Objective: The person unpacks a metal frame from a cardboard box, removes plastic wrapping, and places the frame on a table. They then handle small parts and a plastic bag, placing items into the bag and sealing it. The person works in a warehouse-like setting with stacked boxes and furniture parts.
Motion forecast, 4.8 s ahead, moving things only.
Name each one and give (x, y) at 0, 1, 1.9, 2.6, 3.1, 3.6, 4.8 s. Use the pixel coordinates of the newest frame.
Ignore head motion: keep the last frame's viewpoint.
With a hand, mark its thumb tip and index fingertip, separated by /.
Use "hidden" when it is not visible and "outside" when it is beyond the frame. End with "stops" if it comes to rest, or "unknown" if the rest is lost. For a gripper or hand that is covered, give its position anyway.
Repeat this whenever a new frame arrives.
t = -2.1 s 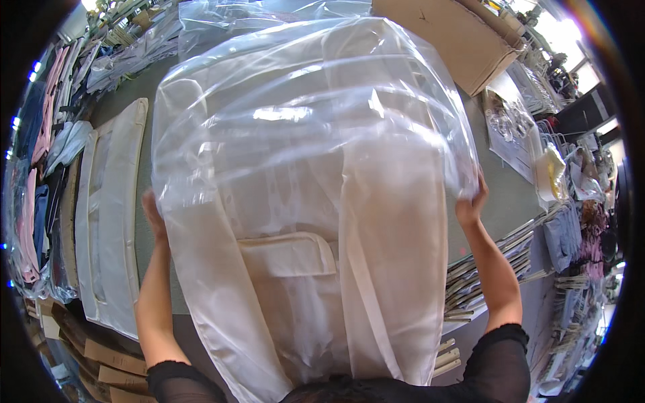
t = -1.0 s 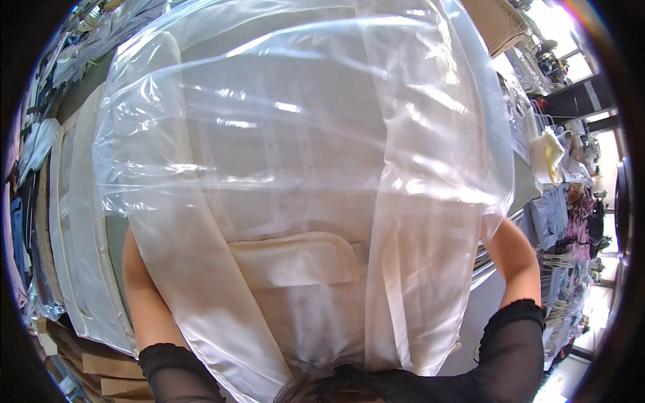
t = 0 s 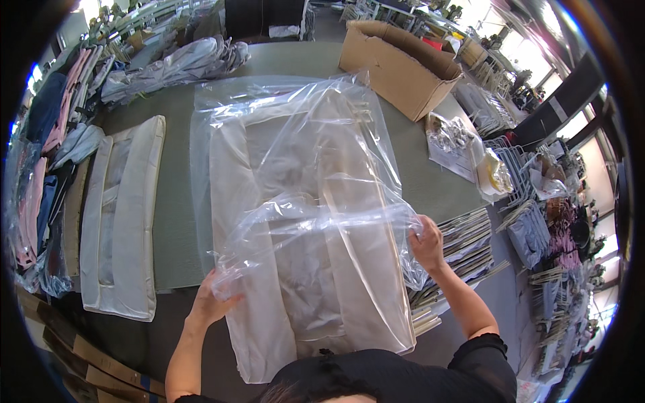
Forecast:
large clear plastic bag: (307, 166) (309, 237) (298, 240) (310, 214) (284, 213) (342, 180) (390, 177)
folded metal frame with beige fabric: (300, 222) (300, 222) (281, 226) (290, 208) (254, 207) (263, 188) (290, 190)
wrapped white and yellow tray: (490, 173) (490, 173) (490, 173) (490, 173) (490, 173) (483, 172) (421, 205)
left hand: (240, 294)/(230, 274) (201, 345)/(201, 354) (242, 314)/(233, 305) (194, 298)/(196, 295) (157, 315)/(161, 318) (248, 271)/(230, 264) (443, 233)/(435, 212)
right hand: (412, 231)/(416, 216) (428, 294)/(430, 285) (410, 303)/(404, 311) (378, 286)/(364, 278) (456, 273)/(454, 274) (478, 176)/(482, 171) (443, 215)/(437, 208)

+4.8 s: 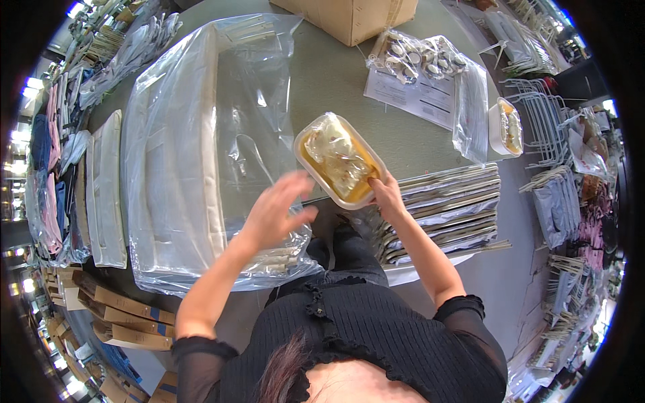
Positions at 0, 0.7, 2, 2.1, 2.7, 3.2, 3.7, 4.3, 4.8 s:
large clear plastic bag: (212, 156) (190, 178) (211, 143) (210, 145) (200, 147) (200, 147) (200, 147) (208, 150) (212, 150)
folded metal frame with beige fabric: (186, 161) (186, 161) (171, 163) (171, 165) stops
wrapped white and yellow tray: (340, 161) (260, 240) (227, 76) stops
clear bag of caster wheels: (396, 56) (396, 56) (396, 56) (399, 48) (388, 72) (302, 169) (233, 281) (247, 293) (249, 132)
left hand: (315, 217)/(311, 184) (237, 234)/(232, 229) (227, 233)/(232, 230) (224, 244)/(228, 242) (290, 172)/(317, 183) (280, 188)/(300, 171) (215, 305)/(223, 276) (221, 267)/(234, 255) (269, 160)/(261, 149)
right hand: (368, 177)/(366, 166) (274, 236)/(269, 224) (369, 87)/(375, 66) (378, 79)/(382, 54) (395, 53)/(392, 50) (367, 151)/(346, 140) (283, 232)/(271, 218) (249, 266)/(251, 253) (272, 280)/(267, 269)

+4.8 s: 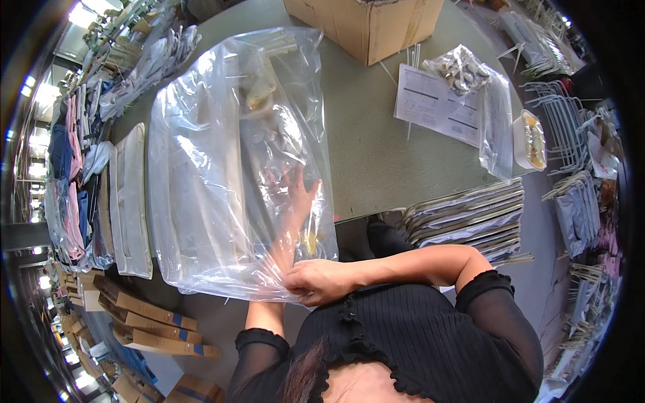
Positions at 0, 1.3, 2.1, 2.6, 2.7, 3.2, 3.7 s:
large clear plastic bag: (242, 166) (260, 174) (257, 177) (256, 181) (253, 179) (237, 194) (241, 202)
folded metal frame with beige fabric: (212, 171) (212, 171) (230, 198) (231, 187) (227, 190) (209, 203) (217, 207)
wrapped white and yellow tray: (258, 91) hidden hidden hidden hidden hidden (272, 128)
clear bag of caster wheels: (280, 151) hidden hidden hidden hidden (237, 200) (250, 202)
left hand: (300, 179)/(292, 167) (283, 275)/(277, 278) (260, 276)/(266, 275) (250, 279)/(253, 275) (249, 270)/(251, 267) (210, 296)/(215, 287) (207, 314)/(218, 302)
right hand: (304, 300)/(299, 290) (284, 281)/(251, 279) (247, 287)/(235, 279) (278, 292)/(279, 287) (278, 298)/(277, 292) (285, 274)/(279, 266) (258, 112)/(268, 109)

